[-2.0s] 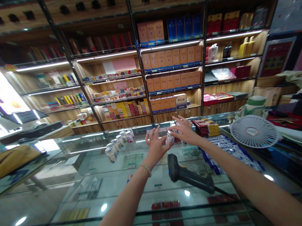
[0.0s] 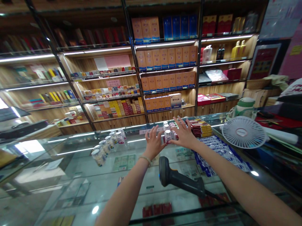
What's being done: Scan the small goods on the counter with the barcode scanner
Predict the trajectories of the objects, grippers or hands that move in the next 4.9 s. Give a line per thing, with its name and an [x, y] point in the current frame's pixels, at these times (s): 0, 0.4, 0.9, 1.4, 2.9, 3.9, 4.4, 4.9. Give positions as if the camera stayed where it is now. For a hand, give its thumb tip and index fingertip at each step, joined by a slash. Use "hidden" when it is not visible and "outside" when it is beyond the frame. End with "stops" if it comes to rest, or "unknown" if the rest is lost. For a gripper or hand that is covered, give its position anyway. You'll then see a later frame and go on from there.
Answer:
small white-capped gum bottle, pink label: [120, 138] [120, 138] [120, 138] [120, 138] [120, 138] [119, 142] [121, 143] [128, 136]
left hand: [167, 144]/[164, 132] [167, 142]/[165, 131] [166, 139]/[165, 130] [166, 139]/[165, 128] [112, 132]/[110, 122] [113, 141]/[115, 138] [113, 141]/[117, 140] [126, 135]/[125, 128]
right hand: [169, 141]/[171, 129] [168, 141]/[170, 131] [168, 141]/[170, 129] [168, 140]/[170, 128] [138, 133]/[136, 125] [120, 142]/[119, 137] [119, 143]/[122, 141] [126, 130]/[130, 128]

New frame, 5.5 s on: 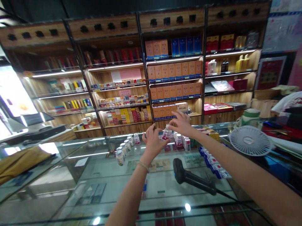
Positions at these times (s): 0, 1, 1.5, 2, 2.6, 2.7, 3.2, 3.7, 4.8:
black handheld barcode scanner: [191, 178] [191, 178] [191, 178] [191, 178] [191, 178] [191, 178] [191, 178] [191, 178] [198, 168]
small white-capped gum bottle, pink label: [167, 134] [178, 139] [178, 139] [178, 141] [175, 139] [175, 139] [175, 142] [176, 144] [174, 142]
left hand: [169, 140]/[162, 131] [180, 145]/[174, 141] [176, 143]/[175, 142] [175, 143]/[175, 143] [174, 143]/[170, 138] [176, 146]/[170, 136] [173, 148]/[171, 140] [176, 149]/[172, 141] [173, 147]/[170, 140]
right hand: [167, 126]/[170, 126] [178, 133]/[181, 133] [182, 137]/[179, 133] [182, 141]/[181, 134] [183, 140]/[182, 136] [183, 140]/[182, 136] [183, 142]/[181, 137] [187, 174]/[185, 159] [197, 178]/[194, 167]

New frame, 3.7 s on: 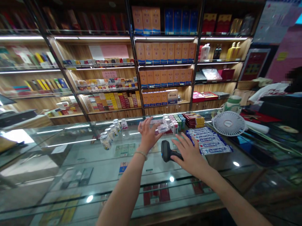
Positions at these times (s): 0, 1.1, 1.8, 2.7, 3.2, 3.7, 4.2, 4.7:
black handheld barcode scanner: [174, 154] [182, 150] [184, 151] [175, 154] [175, 154] [180, 157] stops
right hand: [172, 155]/[171, 142] [181, 158]/[179, 149] [184, 162]/[182, 149] [176, 160]/[174, 150] [174, 153]/[175, 141] [172, 127]/[168, 119] [165, 121]/[164, 119] [164, 121]/[170, 122]

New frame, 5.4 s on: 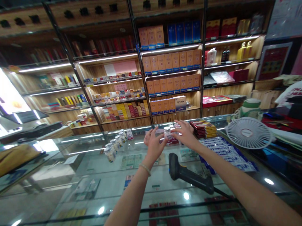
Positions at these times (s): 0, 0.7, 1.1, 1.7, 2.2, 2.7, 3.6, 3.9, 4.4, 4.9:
left hand: [166, 138]/[166, 136] [171, 138]/[171, 139] [172, 143]/[171, 144] [171, 144]/[168, 133] [172, 143]/[171, 133] [172, 141]/[171, 132] [170, 143]/[168, 129] [164, 142]/[161, 128] [135, 136]/[132, 125] [122, 135]/[122, 124]
right hand: [171, 134]/[170, 133] [177, 134]/[177, 135] [177, 139]/[178, 137] [178, 138]/[175, 132] [178, 138]/[176, 133] [178, 137]/[176, 131] [176, 139]/[174, 127] [175, 136]/[173, 126] [154, 133]/[151, 124] [137, 130]/[135, 122]

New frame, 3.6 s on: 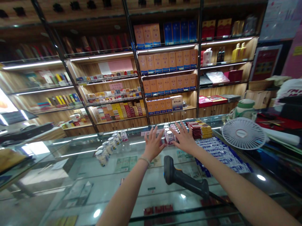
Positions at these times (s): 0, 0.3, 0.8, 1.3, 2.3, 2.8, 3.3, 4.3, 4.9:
small white-capped gum bottle, pink label: [124, 136] [124, 136] [124, 136] [124, 136] [124, 139] [127, 144] [130, 153] [162, 135] [169, 137]
left hand: [165, 145]/[164, 130] [159, 144]/[156, 130] [129, 139]/[126, 127] [115, 138]/[115, 126] [118, 140]/[120, 138] [119, 140]/[122, 140] [121, 152]/[125, 151] [160, 144]/[158, 125] [171, 145]/[167, 127]
right hand: [172, 141]/[169, 128] [171, 138]/[169, 127] [148, 136]/[145, 126] [131, 132]/[130, 123] [123, 140]/[126, 137] [125, 146]/[128, 142] [129, 156]/[132, 151] [161, 133]/[165, 131] [168, 134]/[172, 133]

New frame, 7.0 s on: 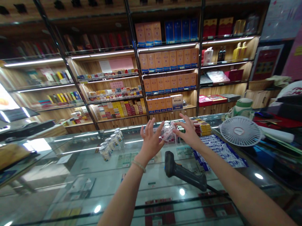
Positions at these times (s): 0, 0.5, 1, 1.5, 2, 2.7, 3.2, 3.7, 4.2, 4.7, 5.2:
black handheld barcode scanner: [183, 173] [183, 173] [183, 173] [183, 173] [179, 167] [184, 159] [185, 160] [175, 167] [173, 174] [173, 180] [173, 180]
small white-capped gum bottle, pink label: [168, 133] [166, 132] [164, 133] [162, 133] stops
left hand: [164, 139]/[163, 124] [167, 136]/[161, 129] [165, 137]/[162, 129] [162, 138]/[159, 130] [161, 139]/[159, 132] stops
right hand: [172, 129]/[173, 127] [173, 127]/[174, 127] [173, 128]/[174, 130] [177, 148]/[176, 139] [175, 175]/[177, 162] [181, 171]/[183, 156] [185, 171]/[184, 159] [180, 170]/[178, 161] [174, 180]/[175, 166] [172, 170]/[174, 155] [170, 134]/[167, 126]

